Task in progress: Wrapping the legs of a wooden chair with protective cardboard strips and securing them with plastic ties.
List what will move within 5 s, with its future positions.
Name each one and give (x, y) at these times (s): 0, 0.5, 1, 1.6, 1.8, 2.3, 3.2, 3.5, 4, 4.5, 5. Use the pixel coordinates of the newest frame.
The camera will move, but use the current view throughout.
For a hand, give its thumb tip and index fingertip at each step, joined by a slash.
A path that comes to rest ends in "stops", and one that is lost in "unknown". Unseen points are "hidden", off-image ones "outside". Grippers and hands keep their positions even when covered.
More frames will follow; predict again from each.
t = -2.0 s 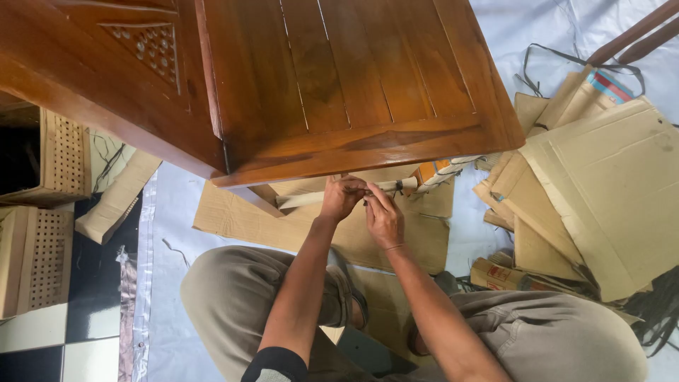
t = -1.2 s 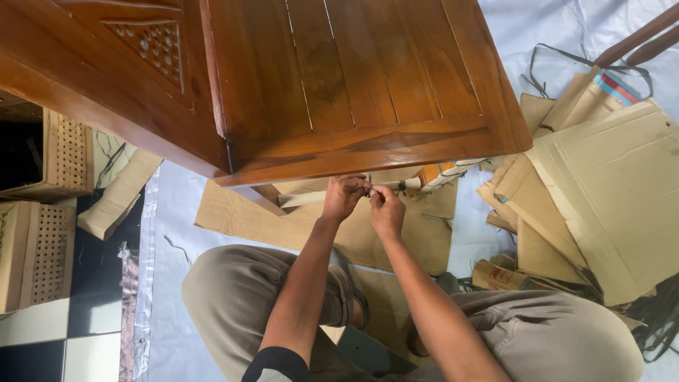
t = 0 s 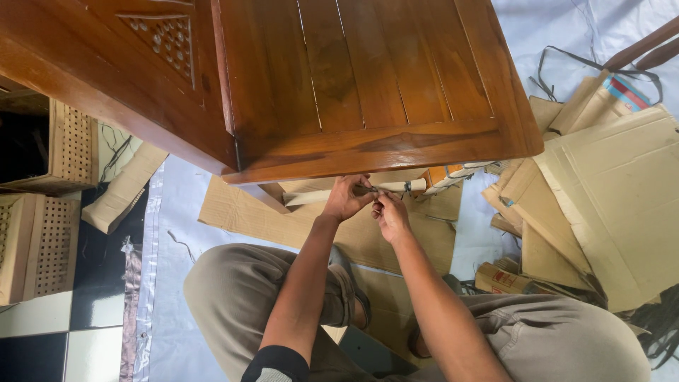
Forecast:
left hand: (374, 197)/(368, 190) (368, 186)/(367, 185) (362, 178)/(360, 177) (368, 182)/(365, 180) (369, 184)/(361, 188) (369, 186)/(365, 190) (368, 190)/(368, 187) (368, 191)/(369, 187) (367, 190)/(368, 184) (367, 191)/(366, 190) (369, 192)/(368, 191)
right hand: (379, 190)/(377, 193) (375, 194)/(376, 193) (373, 202)/(373, 202) (370, 203)/(369, 202) (374, 194)/(373, 193) (367, 193)/(368, 188) (373, 189)/(381, 190) (374, 189)/(375, 186) (373, 193)/(372, 188) (373, 191)/(372, 188) (371, 197)/(372, 190)

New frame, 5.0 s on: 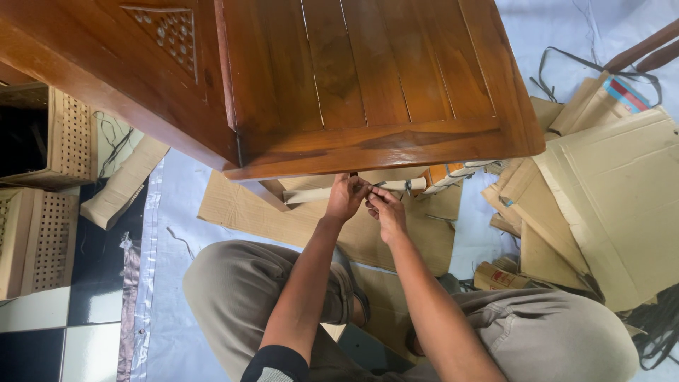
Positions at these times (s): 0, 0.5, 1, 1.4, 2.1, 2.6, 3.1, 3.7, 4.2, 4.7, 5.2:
left hand: (368, 191)/(367, 189) (366, 183)/(364, 184) (365, 182)/(361, 185) (371, 186)/(363, 178) (399, 241)/(397, 239) (399, 255)/(399, 254) (415, 256)/(418, 253) (470, 296)/(481, 293) (454, 305)/(457, 304) (462, 305)/(464, 306) (465, 308)/(463, 307)
right hand: (370, 195)/(371, 189) (368, 199)/(370, 196) (367, 205)/(367, 205) (371, 242)/(373, 241) (395, 249)/(398, 251) (395, 263)/(397, 255) (413, 267)/(413, 262) (459, 303)/(460, 301) (496, 341)/(511, 351) (478, 330)/(480, 334) (489, 325)/(483, 325)

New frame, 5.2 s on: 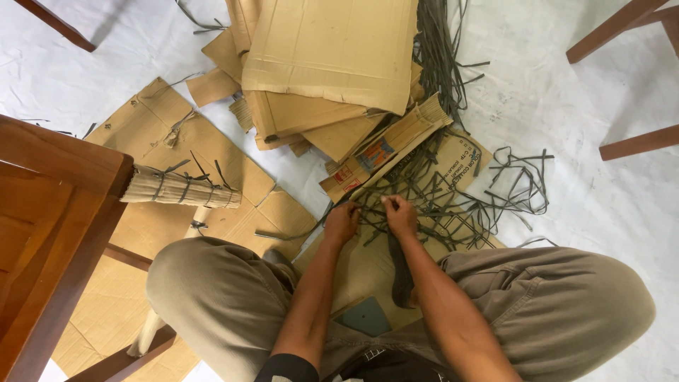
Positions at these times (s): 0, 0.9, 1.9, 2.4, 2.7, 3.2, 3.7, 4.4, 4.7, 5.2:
black plastic tie: (380, 202) (307, 195) (218, 240) (237, 263) (217, 275) (221, 280) (211, 280) (161, 265) (164, 264) (164, 259)
left hand: (358, 211)/(359, 209) (307, 193)/(300, 184) (226, 245)/(226, 245) (173, 282)/(168, 277) (168, 279)/(162, 273) (171, 268)/(176, 264) (167, 267)/(171, 261) (160, 267)/(163, 271) (161, 271)/(163, 276) (164, 263)/(169, 266)
right hand: (384, 199)/(385, 201) (309, 214)/(308, 208) (219, 250)/(222, 241) (241, 266)/(239, 262) (210, 274)/(205, 268) (200, 265)/(194, 262) (186, 276)/(188, 269) (144, 260)/(151, 262) (159, 254)/(164, 256) (150, 268)/(153, 255)

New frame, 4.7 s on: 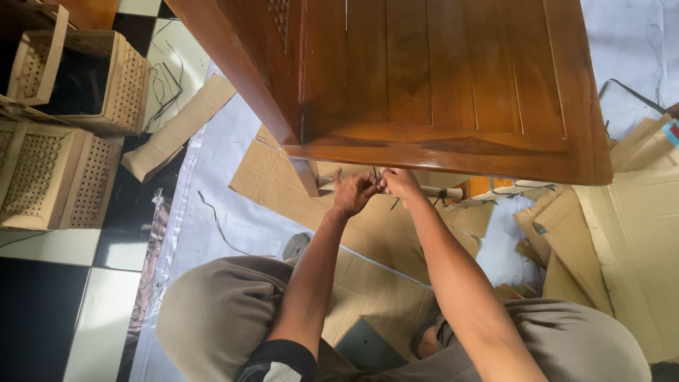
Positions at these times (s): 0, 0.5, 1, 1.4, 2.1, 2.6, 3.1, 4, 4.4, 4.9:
black plastic tie: (379, 183) (382, 181) (380, 191) (377, 192) (382, 195) (384, 201) (383, 202) (383, 196) stops
left hand: (379, 187)/(372, 188) (380, 183)/(375, 185) (380, 183)/(375, 183) (378, 180)/(373, 182) (383, 185)/(380, 188) (385, 193)/(387, 190) (386, 197)/(387, 194) (384, 196)/(385, 191) (384, 199)/(383, 193) (388, 203)/(380, 202)
right hand: (383, 173)/(378, 175) (398, 189)/(401, 181) (380, 201)/(389, 191) (377, 202)/(390, 185) (382, 203)/(382, 206) (387, 211)/(382, 209) (387, 209)/(380, 203) (381, 202)/(385, 199) (389, 195)/(385, 196) (392, 194)/(388, 195)

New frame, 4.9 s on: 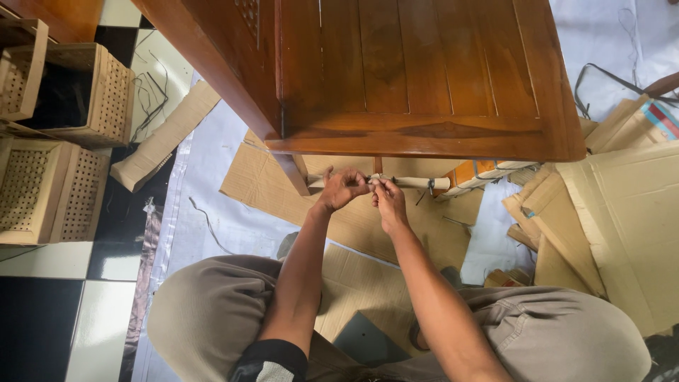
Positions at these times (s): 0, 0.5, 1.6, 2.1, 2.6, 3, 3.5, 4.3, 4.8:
left hand: (371, 188)/(363, 189) (366, 169)/(359, 175) (366, 173)/(358, 177) (363, 185)/(366, 178) (363, 185)/(362, 181) (362, 184)/(362, 180) (361, 183)/(362, 178) (363, 175)/(360, 178) (360, 167)/(355, 173)
right hand: (374, 180)/(371, 181) (370, 184)/(371, 184) (371, 185)/(371, 178) (368, 183)/(369, 183) (371, 183)/(374, 183) (366, 187)/(366, 179) (362, 189)/(363, 185) (362, 186)/(365, 181) (363, 199)/(363, 200)

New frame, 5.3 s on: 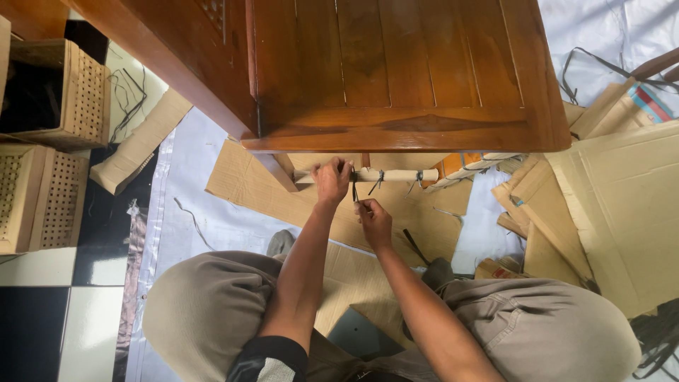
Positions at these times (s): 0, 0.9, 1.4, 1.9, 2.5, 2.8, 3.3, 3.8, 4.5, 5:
black plastic tie: hidden hidden hidden hidden hidden hidden (464, 281) (413, 253) (352, 222) (342, 214)
left hand: (353, 162)/(347, 168) (364, 194)/(348, 165) (400, 234)/(403, 230) (408, 241)/(412, 236) (434, 277)/(437, 274) (435, 280)/(439, 279) (455, 274)/(452, 276) (419, 240)/(415, 237) (359, 226)/(355, 230) (329, 199)/(331, 188)
right hand: (356, 205)/(356, 206) (403, 226)/(407, 228) (403, 231)/(404, 233) (412, 241)/(413, 241) (479, 303)/(478, 301) (495, 330)/(494, 327) (467, 288)/(470, 283) (415, 263)/(414, 257) (353, 220)/(357, 217) (344, 215)/(344, 216)

